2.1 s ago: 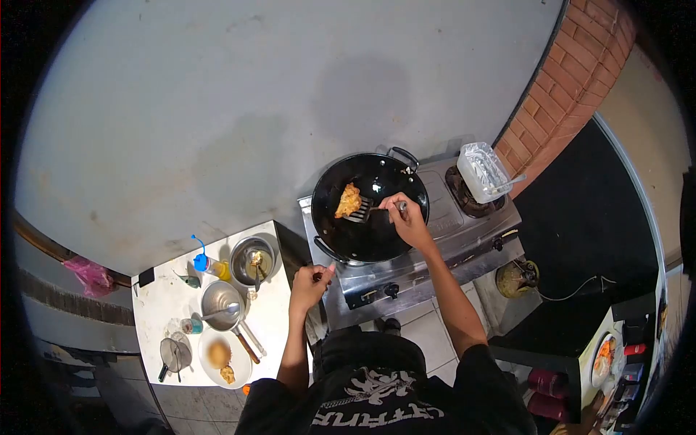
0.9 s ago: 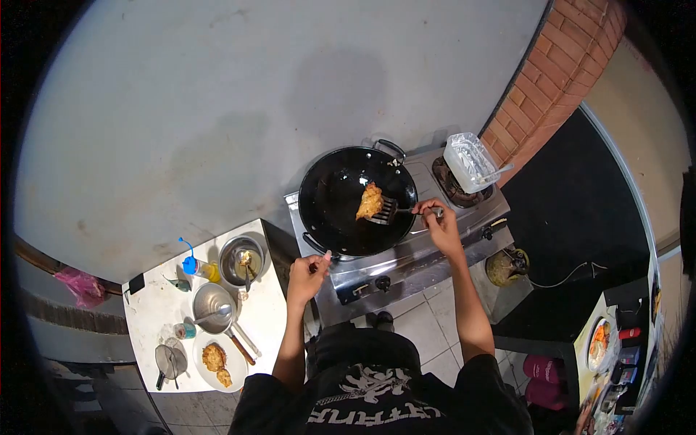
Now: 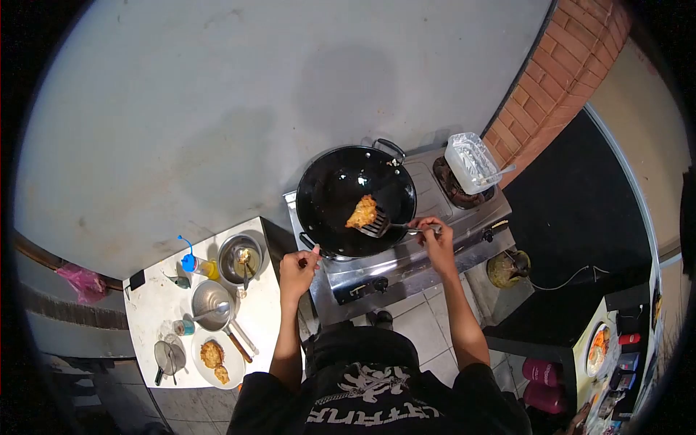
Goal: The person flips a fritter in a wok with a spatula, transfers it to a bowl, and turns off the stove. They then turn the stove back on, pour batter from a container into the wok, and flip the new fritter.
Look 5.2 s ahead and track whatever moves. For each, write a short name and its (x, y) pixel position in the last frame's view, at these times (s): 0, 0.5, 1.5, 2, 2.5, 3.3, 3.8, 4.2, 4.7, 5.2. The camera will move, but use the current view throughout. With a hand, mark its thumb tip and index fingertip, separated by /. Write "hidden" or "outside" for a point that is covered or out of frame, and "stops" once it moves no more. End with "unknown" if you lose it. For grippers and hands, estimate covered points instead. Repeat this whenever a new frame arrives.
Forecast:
slotted metal spatula: (396, 225) (401, 220) (367, 207) (362, 199) (354, 212) (376, 207) (402, 210) (392, 201) (364, 201) (248, 251)
golden fried fritter: (363, 212) (367, 211) (331, 188) (329, 183) (323, 202) (334, 192) (363, 191) (348, 183) (318, 179) (216, 247)
left hand: (319, 249)/(318, 260) (322, 252)/(321, 263) (323, 253)/(321, 264) (322, 254)/(320, 265) (324, 254)/(321, 262) (319, 254)/(317, 264) (323, 254)/(320, 263) (310, 271)/(307, 280) (299, 286)/(300, 291) (258, 314)/(259, 317)
right hand: (422, 225)/(419, 227) (426, 214)/(422, 217) (402, 208)/(397, 211) (390, 200)/(385, 203) (373, 211)/(368, 214) (410, 211)/(406, 216) (443, 215)/(440, 219) (437, 202)/(433, 210) (414, 204)/(407, 213) (270, 247)/(265, 254)

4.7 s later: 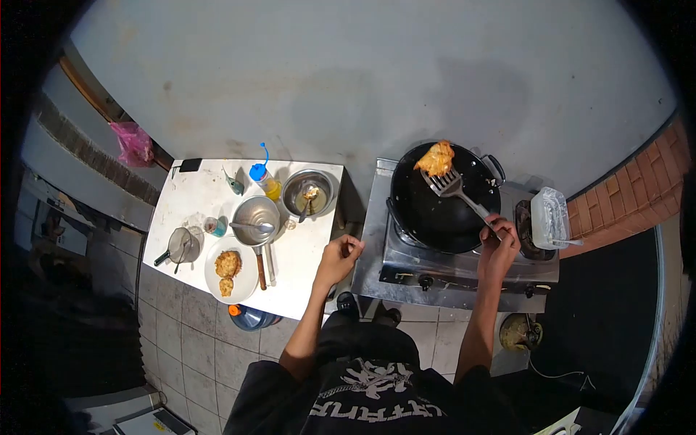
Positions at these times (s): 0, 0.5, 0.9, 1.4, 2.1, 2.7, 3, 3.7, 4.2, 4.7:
slotted metal spatula: (465, 199) (335, 187) (319, 193) (326, 205) (330, 206) (325, 207) (330, 210) (330, 216) (314, 215) (256, 257)
golden fried fritter: (436, 159) (305, 168) (297, 183) (304, 191) (306, 187) (296, 184) (304, 185) (301, 189) (279, 189) (222, 253)
left hand: (362, 244)/(358, 248) (306, 249)/(304, 253) (286, 258)/(285, 261) (290, 254)/(290, 259) (299, 252)/(299, 256) (298, 250)/(298, 254) (301, 249)/(301, 253) (300, 250)/(299, 255) (306, 262)/(306, 267) (290, 287)/(291, 290)
right hand: (503, 224)/(495, 229) (357, 194)/(351, 198) (333, 194)/(328, 198) (346, 199)/(341, 206) (354, 210)/(354, 214) (357, 217)/(357, 223) (365, 225)/(365, 231) (368, 228)/(364, 238) (357, 225)/(356, 237) (286, 249)/(298, 259)

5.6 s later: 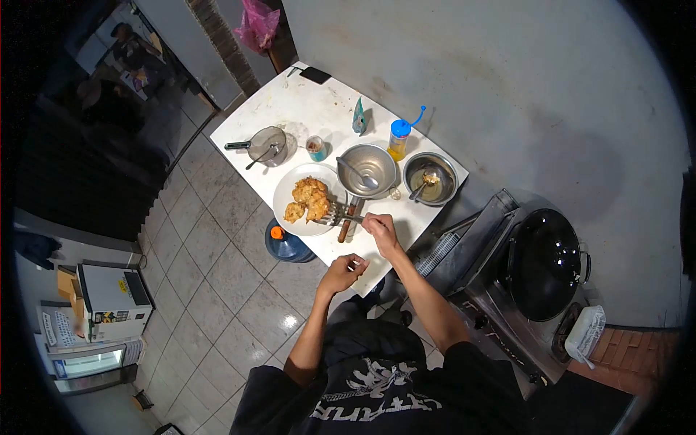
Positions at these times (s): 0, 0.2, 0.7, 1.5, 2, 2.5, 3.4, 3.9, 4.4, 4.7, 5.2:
slotted metal spatula: (350, 217) (349, 218) (408, 190) (447, 194) (452, 198) (463, 197) (462, 192) (463, 196) (457, 188) (452, 181) (459, 189)
golden fried fritter: (316, 203) (313, 204) (366, 155) (433, 165) (439, 172) (447, 166) (452, 165) (453, 168) (443, 170) (435, 172) (437, 169)
left hand: (369, 264)/(363, 266) (365, 263)/(359, 265) (361, 259)/(355, 261) (407, 245)/(400, 249) (409, 238)/(403, 242) (416, 204)/(410, 210) (406, 190)/(407, 195) (416, 191)/(414, 197) stops
right hand: (367, 223)/(373, 232) (371, 223)/(378, 234) (452, 210)/(452, 226) (466, 196)/(455, 209) (471, 200)/(459, 212) (472, 199)/(463, 212) (469, 194)/(463, 207) (468, 202)/(461, 215) (456, 186)/(454, 197) (454, 176)/(452, 186) (457, 195)/(459, 205)

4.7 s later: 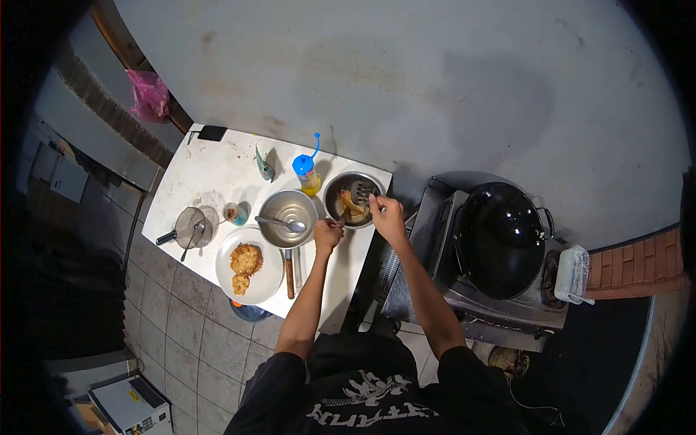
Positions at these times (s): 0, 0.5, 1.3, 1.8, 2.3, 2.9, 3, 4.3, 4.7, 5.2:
slotted metal spatula: (372, 201) (378, 212) (370, 213) (373, 202) (374, 200) (375, 210) (377, 213) (390, 229) (394, 231) (415, 241)
left hand: (340, 222)/(338, 225) (341, 218)/(340, 225) (337, 215)/(338, 219) (337, 217)/(340, 219) (342, 216)/(342, 225) (342, 221)/(343, 230) (342, 222)/(343, 230) (337, 236)/(327, 236) (346, 240)/(339, 242) (385, 272)/(378, 277)
right hand: (371, 196)/(374, 205) (378, 219)/(386, 228) (360, 230)/(367, 235) (366, 215)/(374, 221) (368, 215)/(375, 220) (367, 226)/(375, 232) (367, 230)/(374, 236) (375, 252)/(381, 254) (377, 256)/(382, 259) (423, 261)/(405, 265)

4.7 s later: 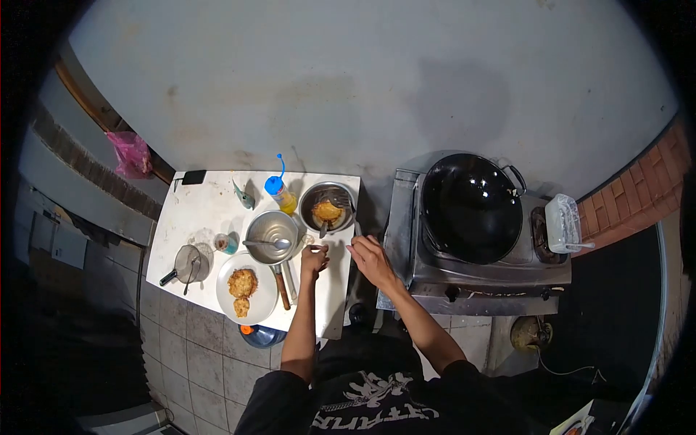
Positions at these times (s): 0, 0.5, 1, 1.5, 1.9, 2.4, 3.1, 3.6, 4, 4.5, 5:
slotted metal spatula: (355, 219) (347, 219) (480, 235) (464, 248) (455, 242) (473, 251) stops
clear plastic batter container: (562, 223) (562, 223) (562, 223) (562, 223) (562, 223) (562, 223) (568, 227) (558, 244) (536, 232) (527, 233) (540, 234)
long metal batter spoon: (577, 246) (577, 246) (577, 246) (577, 246) (577, 246) (577, 246) (578, 249) (583, 273) (593, 279) (585, 282) (591, 286)
left hand: (326, 245)/(322, 248) (364, 264)/(361, 270) (412, 261)/(409, 267) (424, 228)/(415, 237) (415, 225)/(406, 229) (416, 223)/(405, 221) (557, 271)/(554, 260) (552, 249)/(535, 229) (539, 248)/(523, 220) (529, 255)/(510, 222) (548, 263)/(525, 224)
right hand: (349, 249)/(355, 250) (384, 238)/(370, 246) (531, 282)/(530, 265) (531, 281)/(535, 266) (528, 269)/(532, 259) (561, 265)/(564, 263) (577, 247)/(572, 251) (579, 273)/(575, 279) (585, 286)/(588, 279) (577, 303)/(587, 288) (584, 305)/(592, 292)

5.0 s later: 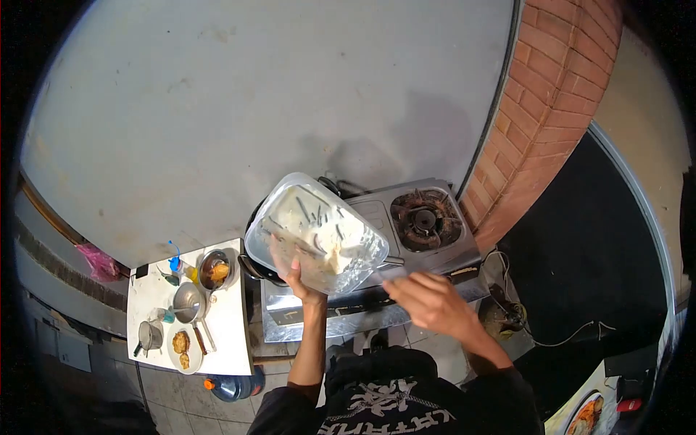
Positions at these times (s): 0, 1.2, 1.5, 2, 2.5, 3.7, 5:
clear plastic batter container: (315, 234) (281, 227) (261, 224) (264, 213) (266, 216) (270, 209) (274, 216)
long metal batter spoon: (365, 269) (311, 250) (285, 236) (271, 226) (283, 235) (292, 215) (298, 231)
left hand: (294, 262)/(275, 233) (266, 262)/(246, 228) (242, 255)/(230, 221) (244, 240)/(237, 209) (254, 243)/(240, 216) (271, 232)/(246, 205) (281, 241)/(252, 210)
right hand: (409, 292)/(388, 274) (356, 273)/(337, 260) (325, 257)/(307, 244) (306, 243)/(293, 234) (313, 252)/(298, 239) (323, 232)/(312, 217) (330, 248)/(315, 231)

